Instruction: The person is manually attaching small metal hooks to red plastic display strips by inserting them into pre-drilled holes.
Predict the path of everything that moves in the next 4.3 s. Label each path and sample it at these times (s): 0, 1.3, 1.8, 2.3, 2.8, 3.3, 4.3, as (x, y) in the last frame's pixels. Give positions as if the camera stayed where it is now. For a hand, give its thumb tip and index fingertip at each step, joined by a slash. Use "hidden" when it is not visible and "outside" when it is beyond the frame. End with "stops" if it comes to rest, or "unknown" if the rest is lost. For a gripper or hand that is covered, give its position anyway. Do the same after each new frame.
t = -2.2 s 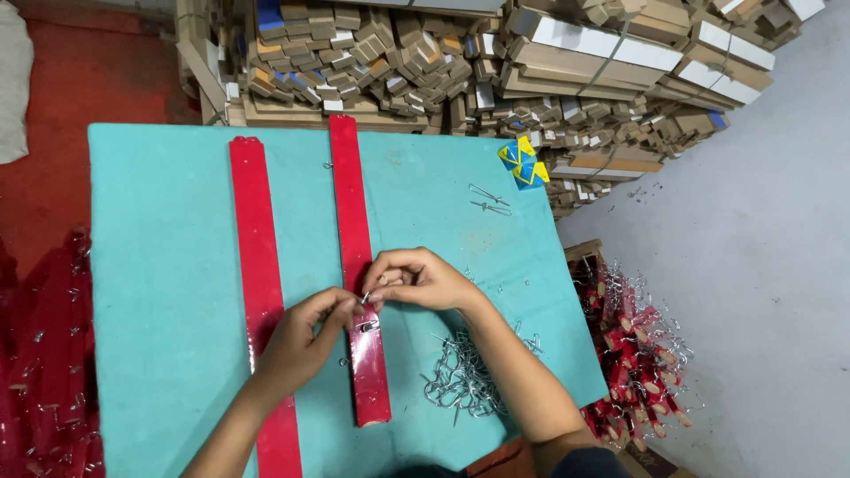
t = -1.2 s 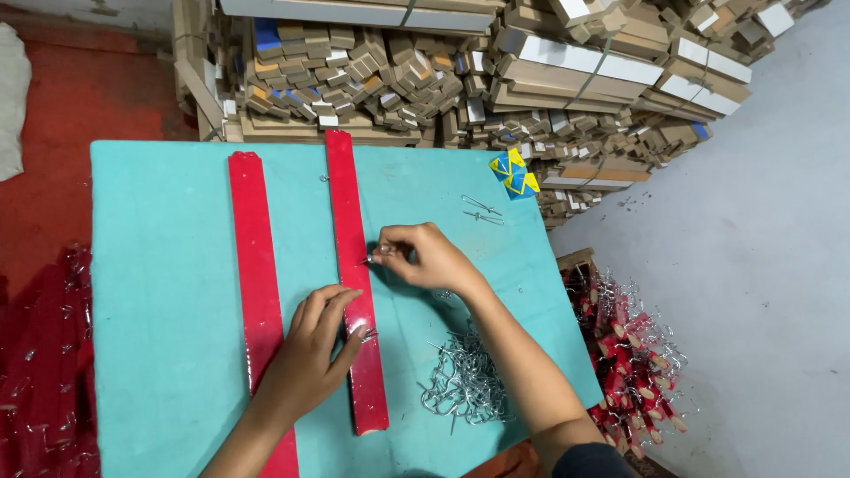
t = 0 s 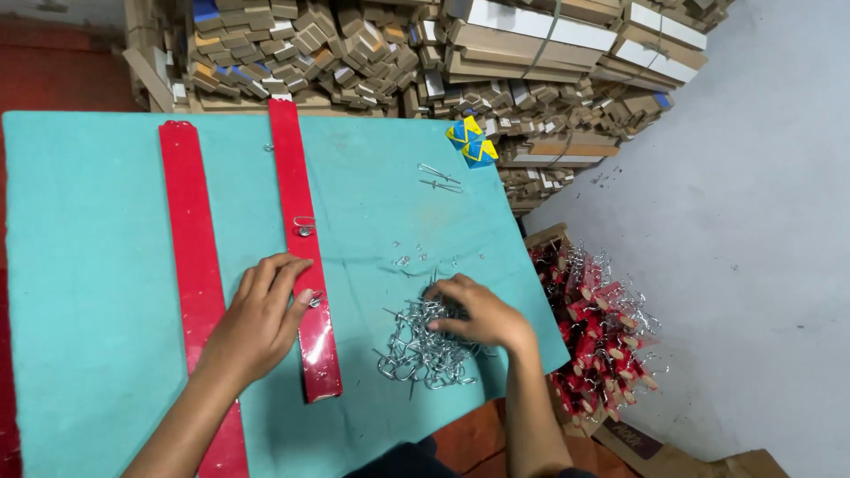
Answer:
small metal hook: hidden (325, 151) (323, 133) (330, 155) (302, 111) (300, 115) (295, 113)
left hand: (309, 296)/(311, 267) (329, 307)/(337, 292) (330, 308)/(337, 290) (333, 313)/(338, 292) (327, 308)/(335, 288) (340, 326)/(339, 305) (339, 321)/(334, 310)
right hand: (428, 327)/(426, 301) (329, 168)/(334, 168) (340, 142)/(337, 129) (335, 152)/(336, 149) (306, 97)/(315, 104) (306, 104)/(311, 110) (296, 99)/(305, 100)

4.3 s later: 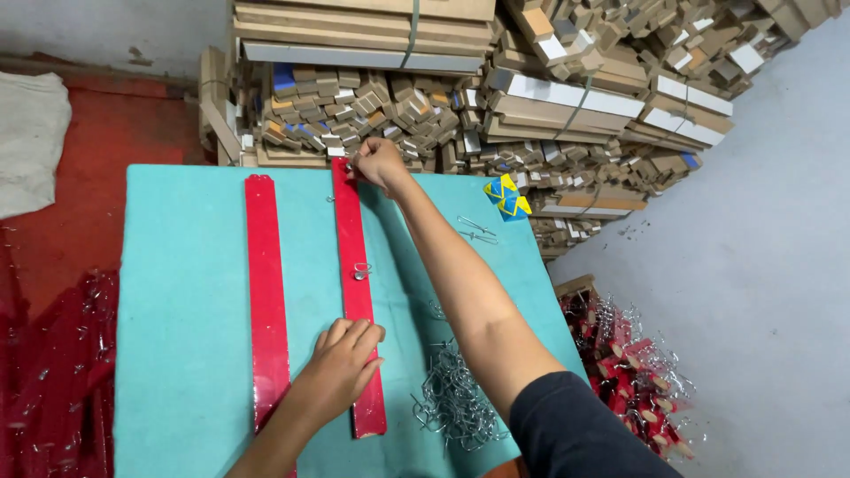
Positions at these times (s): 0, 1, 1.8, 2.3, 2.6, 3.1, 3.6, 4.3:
red plastic strip: (355, 285) (353, 282) (342, 271) (356, 303) stops
small metal hook: (360, 272) (360, 272) (342, 275) (355, 294) stops
small metal hook: (351, 167) (349, 167) (302, 137) (341, 180) stops
small metal hook: hidden (468, 310) (457, 281) (394, 244) (365, 219) (359, 232) (343, 224) (346, 233)
left hand: (380, 361)/(377, 350) (344, 364)/(371, 349) (371, 360)/(388, 358) (380, 371)/(387, 342) (373, 367)/(372, 336) (372, 367)/(371, 341) (374, 369)/(370, 342) (365, 381)/(368, 343)
right hand: (352, 155)/(361, 157) (474, 311)/(471, 304) (453, 281)/(459, 282) (391, 243)/(389, 241) (366, 216)/(363, 217) (362, 230)/(356, 232) (356, 228)/(358, 235) (440, 349)/(438, 344)

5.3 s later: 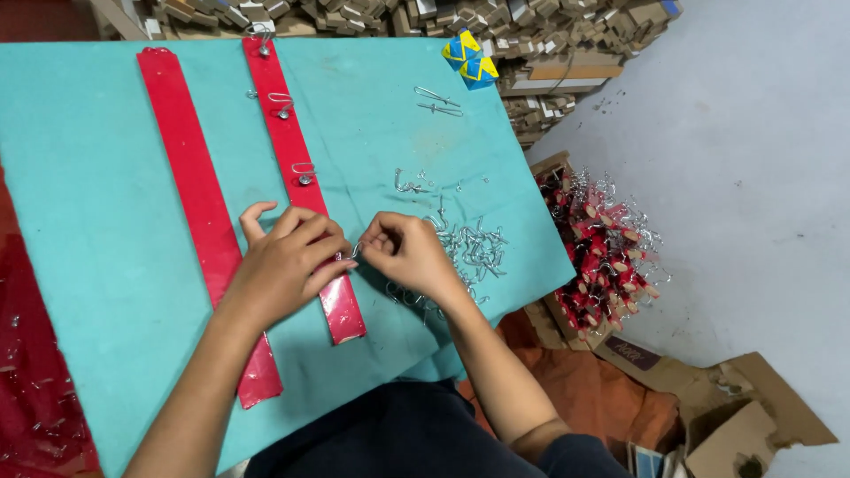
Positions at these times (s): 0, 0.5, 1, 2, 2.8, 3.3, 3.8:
red plastic strip: (301, 186) (301, 186) (300, 182) (303, 184) (305, 173) (443, 173) (557, 172)
small metal hook: (304, 174) (304, 174) (304, 174) (304, 174) (301, 159) (440, 164) (554, 169)
small metal hook: (263, 45) (263, 45) (263, 45) (263, 45) (266, 39) (450, 57) (591, 70)
small metal hook: (282, 106) (282, 106) (282, 106) (282, 106) (283, 92) (451, 103) (581, 111)
small metal hook: (355, 251) (359, 265) (368, 303) (345, 322) (345, 315) hidden hidden
left hand: (349, 263)/(339, 254) (356, 283)/(348, 248) (353, 314)/(350, 222) (353, 321)/(343, 212) (319, 205)/(324, 207) unknown
right hand: (366, 253)/(368, 248) (362, 274)/(359, 260) (371, 296)/(362, 298) (349, 319)/(353, 323) (347, 334)/(339, 287) unknown

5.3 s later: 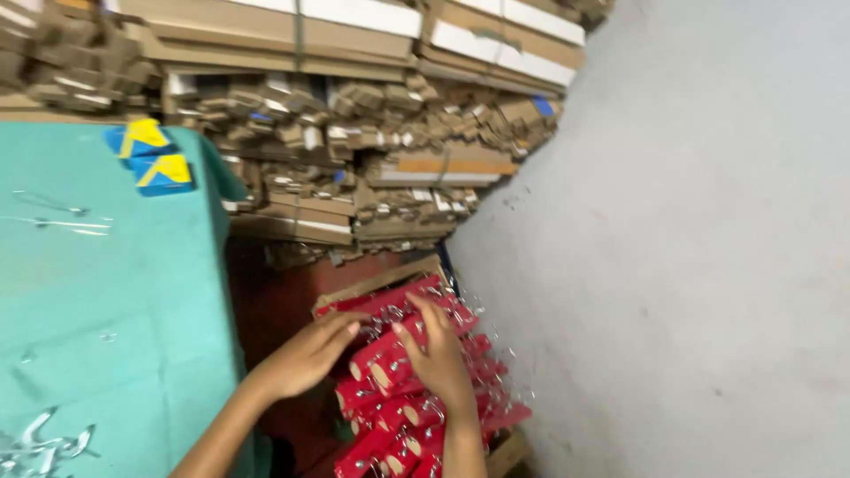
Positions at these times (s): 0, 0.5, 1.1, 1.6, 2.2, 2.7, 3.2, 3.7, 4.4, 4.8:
left hand: (355, 328)/(369, 317) (124, 420)/(154, 376) outside outside outside outside outside outside outside outside
right hand: (398, 326)/(406, 296) (237, 356)/(240, 312) outside outside outside outside outside outside outside outside

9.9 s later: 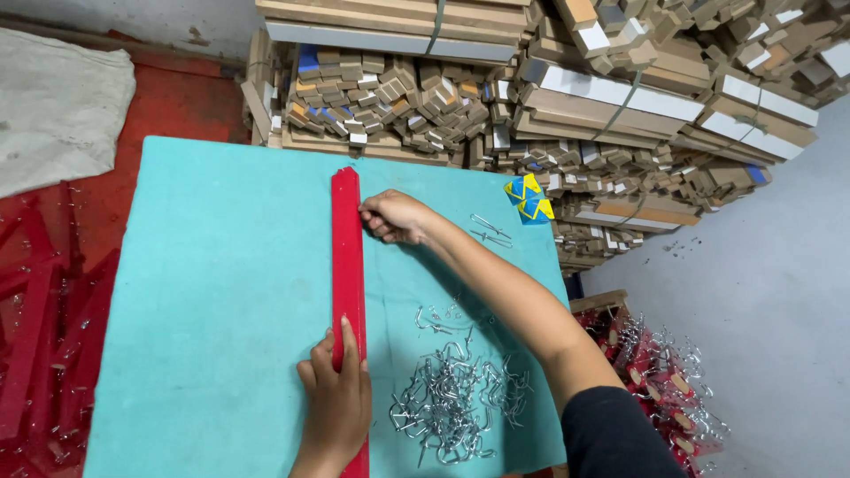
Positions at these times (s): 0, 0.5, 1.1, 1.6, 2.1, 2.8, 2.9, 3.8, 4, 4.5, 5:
red plastic strip: (348, 315) (348, 316) (344, 313) (345, 288) (340, 299) (331, 301) (331, 300) (327, 306) (328, 303) (327, 295) (328, 294)
tiny metal screw eye: (361, 212) hidden hidden (361, 179) (347, 186) (337, 197) (336, 196) hidden hidden hidden hidden
tiny metal screw eye: hidden hidden hidden hidden (452, 320) (341, 389) (335, 391) (320, 395) (322, 396) (319, 396) (319, 390)
left hand: (363, 364)/(348, 323) (362, 366)/(346, 325) (352, 361)/(336, 320) (348, 327)/(338, 289) (338, 398)/(347, 351) (347, 442)/(322, 368) stops
right hand: (359, 210)/(370, 214) (365, 211)/(373, 215) (428, 275)/(423, 276) (463, 308)/(464, 305) (451, 329)/(456, 327) (343, 386)/(341, 382) (336, 390)/(336, 387) (315, 406)/(319, 388) (318, 402)/(329, 399) (320, 406)/(319, 385) (313, 389)/(322, 399)

